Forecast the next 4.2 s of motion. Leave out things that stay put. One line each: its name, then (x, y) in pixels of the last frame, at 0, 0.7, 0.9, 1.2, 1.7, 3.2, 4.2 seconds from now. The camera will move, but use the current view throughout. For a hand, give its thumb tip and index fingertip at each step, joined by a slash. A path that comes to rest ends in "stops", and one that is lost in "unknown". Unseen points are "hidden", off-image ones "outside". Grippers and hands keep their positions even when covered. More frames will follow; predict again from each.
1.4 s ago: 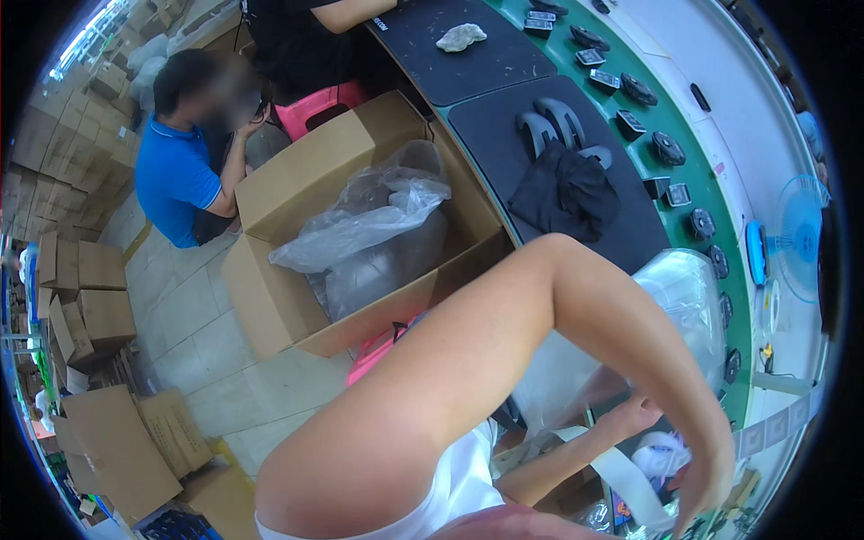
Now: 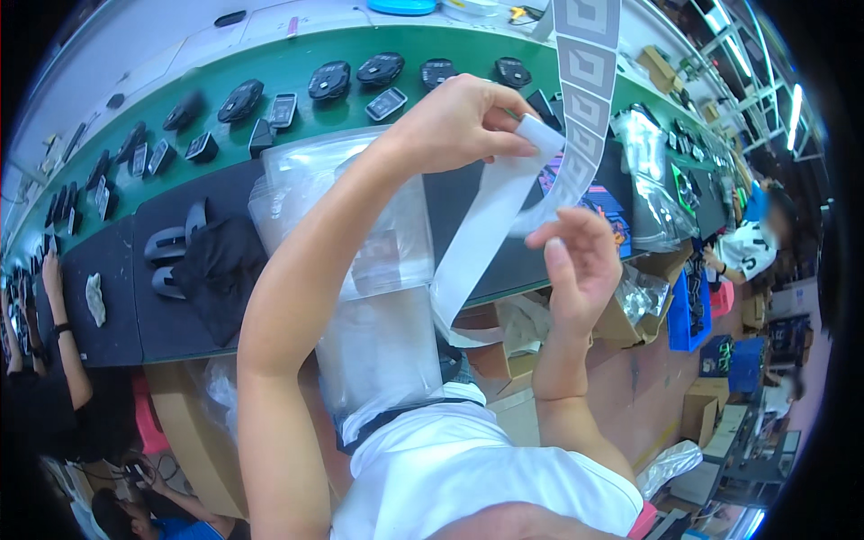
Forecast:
long white backing strip of gray labels: (540, 142) (521, 169) (519, 174) (554, 191) (532, 179) (523, 186) (514, 161)
small square sticker label: hidden hidden (533, 165) (576, 199) hidden (378, 313) (375, 319)
clear plastic bag: (382, 344) (382, 344) (382, 344) (382, 344) (382, 344) (382, 344) (365, 364)
left hand: (526, 145)/(533, 127) (533, 174)/(498, 169) (547, 184)/(506, 174) (581, 162)/(538, 188) (579, 137)/(540, 161) (598, 122)/(552, 137) (545, 111)/(507, 133)
right hand: (543, 243)/(555, 209) (541, 188)/(551, 184) (547, 189)/(556, 187) (579, 212)/(589, 209) (420, 339)/(429, 336) (392, 354)/(381, 310) (385, 327)/(429, 233)

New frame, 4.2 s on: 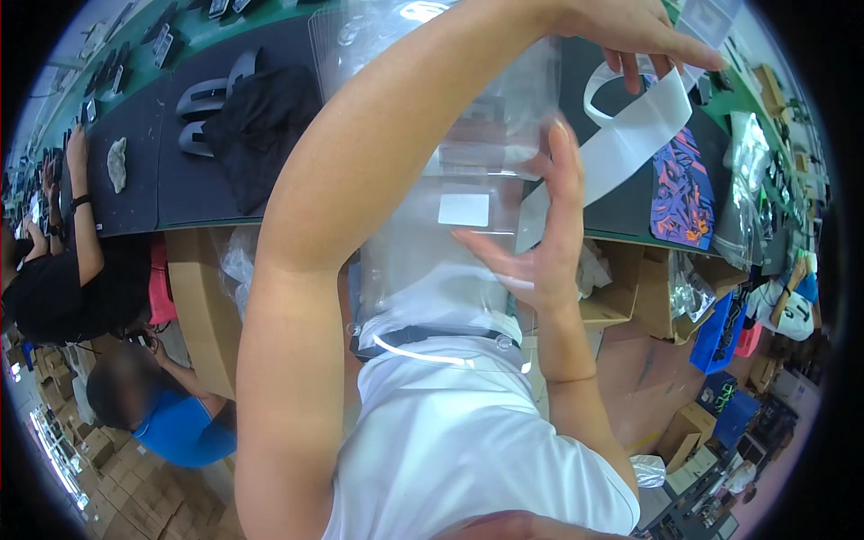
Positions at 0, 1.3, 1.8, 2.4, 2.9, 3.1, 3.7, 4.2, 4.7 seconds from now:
long white backing strip of gray labels: (668, 97) (662, 45) (642, 76) (655, 102) (667, 106) (663, 106) (661, 104) (662, 100) (659, 107)
small square sticker label: hidden hidden (659, 77) (690, 137) (470, 215) (469, 212) (466, 214) (464, 207) (476, 209)
clear plastic bag: (439, 263) (458, 90) stops
left hand: (725, 65)/(661, 67) (652, 53)/(666, 40) (654, 76)/(619, 63) (679, 50)/(632, 72) (719, 66)/(638, 78) (720, 70)/(632, 71) (720, 71)/(638, 74) (713, 88)/(650, 80) (709, 97)/(645, 82)
right hand: (468, 224)/(567, 127) (546, 180)/(584, 124) (665, 96)/(675, 98) (714, 160)/(720, 171) (498, 222)/(512, 219) (498, 219)/(511, 214) (491, 212)/(505, 207) (471, 232)/(478, 192) (482, 324)/(478, 216)

